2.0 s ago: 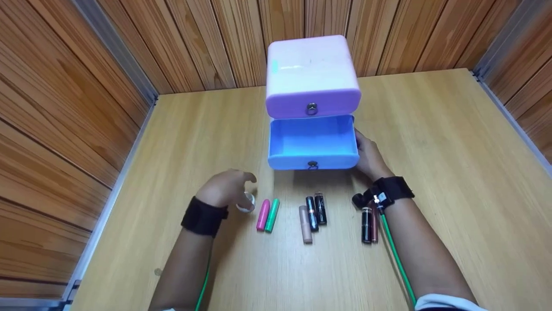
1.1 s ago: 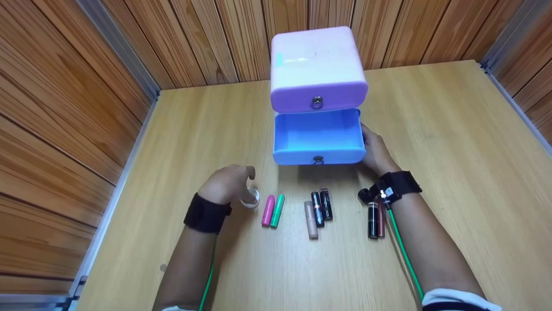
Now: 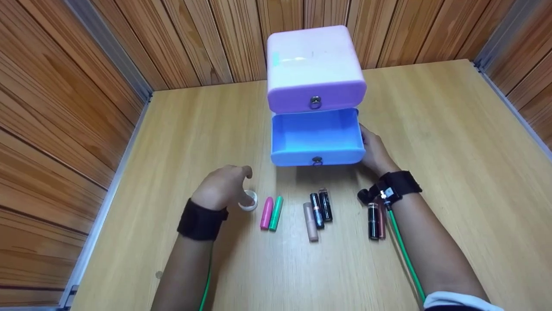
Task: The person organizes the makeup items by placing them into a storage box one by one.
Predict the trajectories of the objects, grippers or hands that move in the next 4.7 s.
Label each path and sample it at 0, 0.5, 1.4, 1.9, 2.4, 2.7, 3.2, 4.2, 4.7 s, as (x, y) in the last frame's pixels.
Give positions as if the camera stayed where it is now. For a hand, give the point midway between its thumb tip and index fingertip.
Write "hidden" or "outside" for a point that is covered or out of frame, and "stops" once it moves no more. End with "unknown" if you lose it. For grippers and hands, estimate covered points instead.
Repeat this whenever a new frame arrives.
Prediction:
small round white makeup jar: (248, 200) (252, 200) (254, 198) (257, 187) (266, 156) (271, 148) (280, 137) (295, 136) (297, 142)
left hand: (255, 193) (260, 199) (257, 201) (260, 186) (276, 154) (283, 146) (292, 136) (305, 144) (304, 150)

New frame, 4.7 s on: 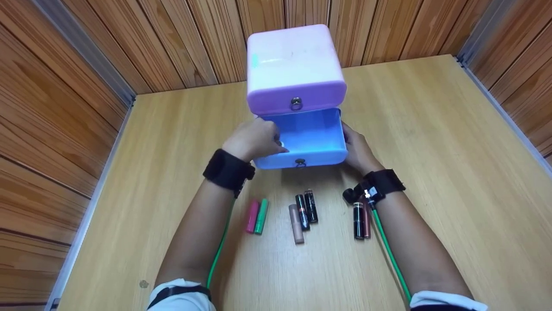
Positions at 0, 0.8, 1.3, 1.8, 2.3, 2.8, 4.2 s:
left hand: (287, 152) (284, 152) (282, 134) (244, 117) (261, 129) (268, 127) (267, 131)
right hand: (333, 129) (334, 129) (334, 130) (334, 131) (334, 130) (334, 130) (387, 96)

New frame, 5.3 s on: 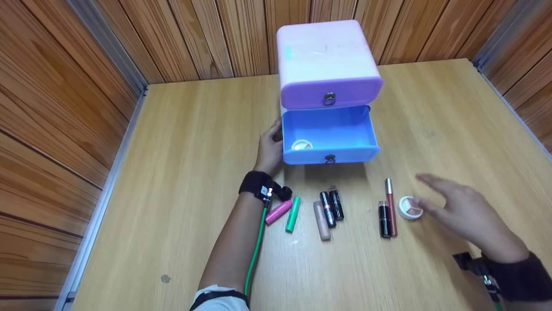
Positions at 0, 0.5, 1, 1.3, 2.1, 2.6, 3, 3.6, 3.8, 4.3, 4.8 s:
small round white makeup jar: (411, 207) (411, 207) (409, 208) (410, 210) (418, 178) (411, 154) (386, 138) (356, 134) (352, 134) (343, 133) (343, 138)
right hand: (420, 187) (407, 207) (406, 211) (410, 211) (418, 178) (411, 156) (386, 138) (355, 134) (350, 134) (340, 134) (340, 144)

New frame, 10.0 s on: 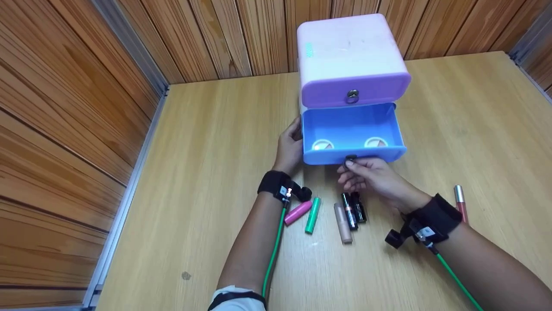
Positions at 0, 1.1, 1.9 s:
blue drawer with ring pull: (352, 137) (352, 131) (352, 124)
right hand: (346, 169) (345, 153) (344, 138)

